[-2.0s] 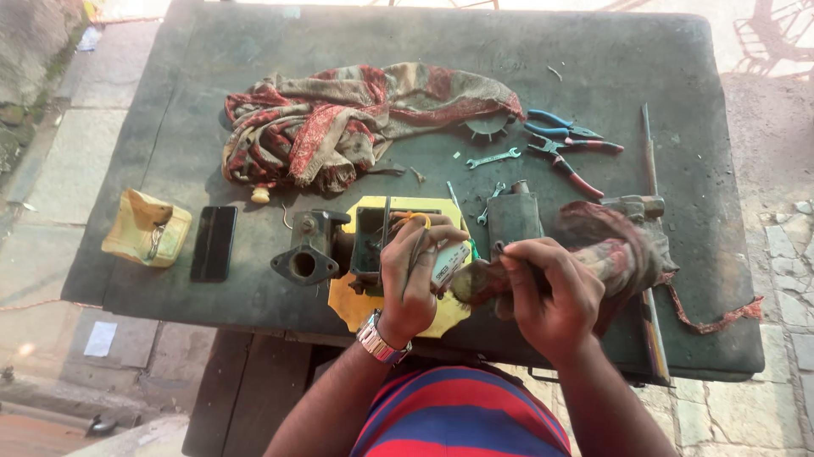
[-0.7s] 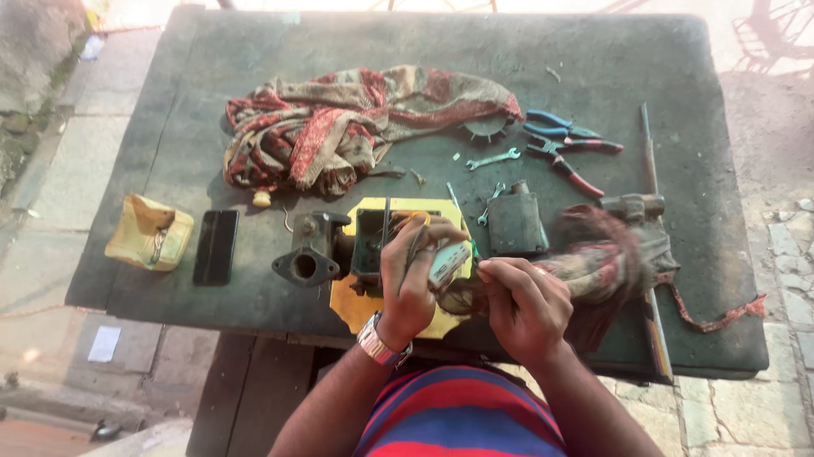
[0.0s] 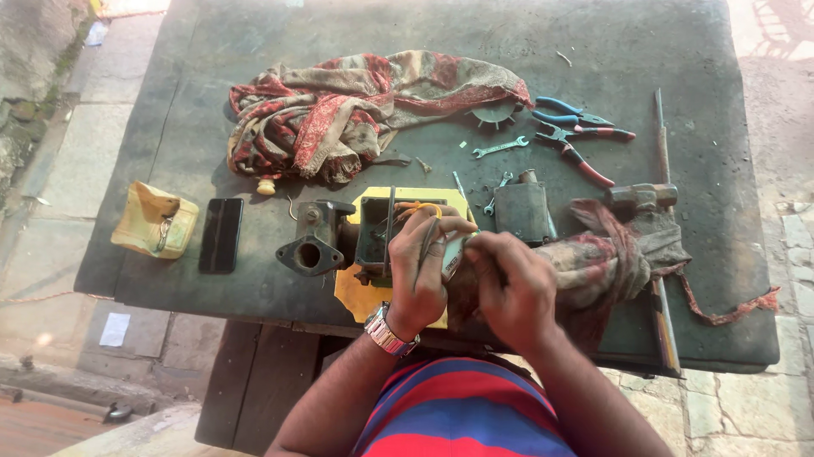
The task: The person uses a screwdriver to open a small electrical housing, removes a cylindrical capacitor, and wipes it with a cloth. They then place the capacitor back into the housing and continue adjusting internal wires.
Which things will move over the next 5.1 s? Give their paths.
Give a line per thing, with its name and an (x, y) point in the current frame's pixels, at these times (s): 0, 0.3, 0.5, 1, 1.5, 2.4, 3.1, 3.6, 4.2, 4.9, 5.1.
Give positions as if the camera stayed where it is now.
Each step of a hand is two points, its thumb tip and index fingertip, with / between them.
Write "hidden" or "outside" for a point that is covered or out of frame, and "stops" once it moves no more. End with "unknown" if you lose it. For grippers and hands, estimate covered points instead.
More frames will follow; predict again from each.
dirty dark grey and red rag: (604, 260) (610, 261) (613, 254) (618, 251) (579, 247) (581, 254) (581, 254) (581, 254) (550, 247) (544, 266) (560, 261)
right hand: (472, 268)/(466, 258) (464, 268)/(462, 259) (470, 270)/(462, 263) (470, 262)/(467, 254) (656, 171)/(662, 178) (718, 272)/(735, 277) (524, 258)/(537, 251) (491, 298)/(495, 254) (542, 247)/(549, 241) (453, 252)/(454, 243) (456, 260)/(454, 252)

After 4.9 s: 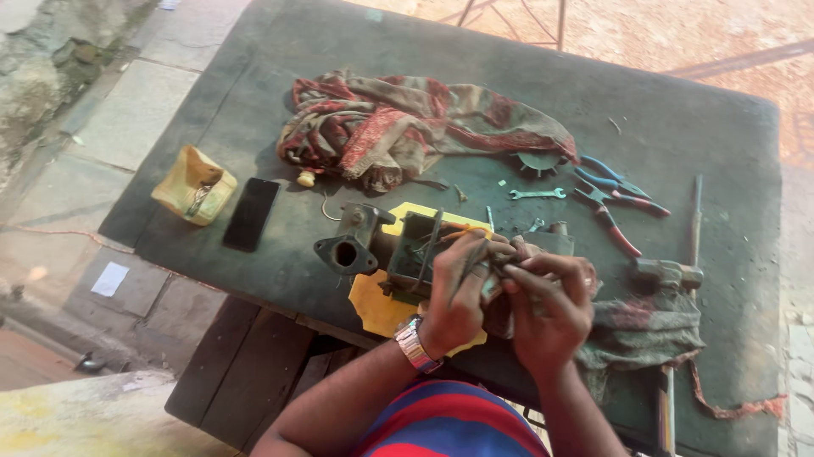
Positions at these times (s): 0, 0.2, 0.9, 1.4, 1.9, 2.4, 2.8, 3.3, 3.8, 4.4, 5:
white cylindrical capacitor: (490, 286) (490, 282) (505, 279) (500, 286) (499, 280) (493, 285) (498, 288) (503, 297) (504, 295) (496, 265) (451, 268)
dirty dark grey and red rag: (610, 320) (620, 321) (624, 322) (629, 316) (618, 310) stops
left hand: (482, 269)/(510, 260) (482, 267)/(515, 261) (487, 263)/(517, 259) (490, 264)/(519, 263) (483, 249)/(511, 254) (475, 254)/(504, 260) (486, 266)/(503, 268) (496, 278)/(507, 280) (500, 275)/(509, 276) (420, 261)/(408, 240) (355, 273)/(345, 285)
right hand: (502, 283)/(508, 275) (502, 291)/(506, 284) (496, 310)/(501, 299) (524, 293)/(522, 291) (714, 320)/(737, 302) (581, 305)/(585, 312) (527, 317)/(536, 284) (530, 292)/(527, 286) (529, 293)/(527, 281) (507, 281)/(517, 258) (487, 275)/(492, 270)

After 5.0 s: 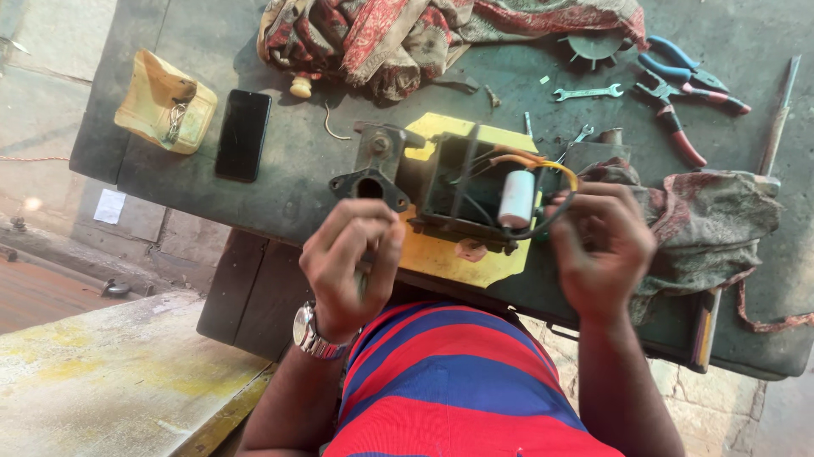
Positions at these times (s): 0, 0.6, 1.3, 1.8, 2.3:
left hand: (400, 223)/(389, 239) (376, 266)/(360, 277) (412, 286)/(397, 302) (437, 315)/(425, 333) (422, 345)/(415, 359)
right hand: (555, 210)/(563, 206) (538, 216)/(548, 201) (528, 223)/(529, 220) (523, 213)/(523, 217) (536, 214)/(530, 207)

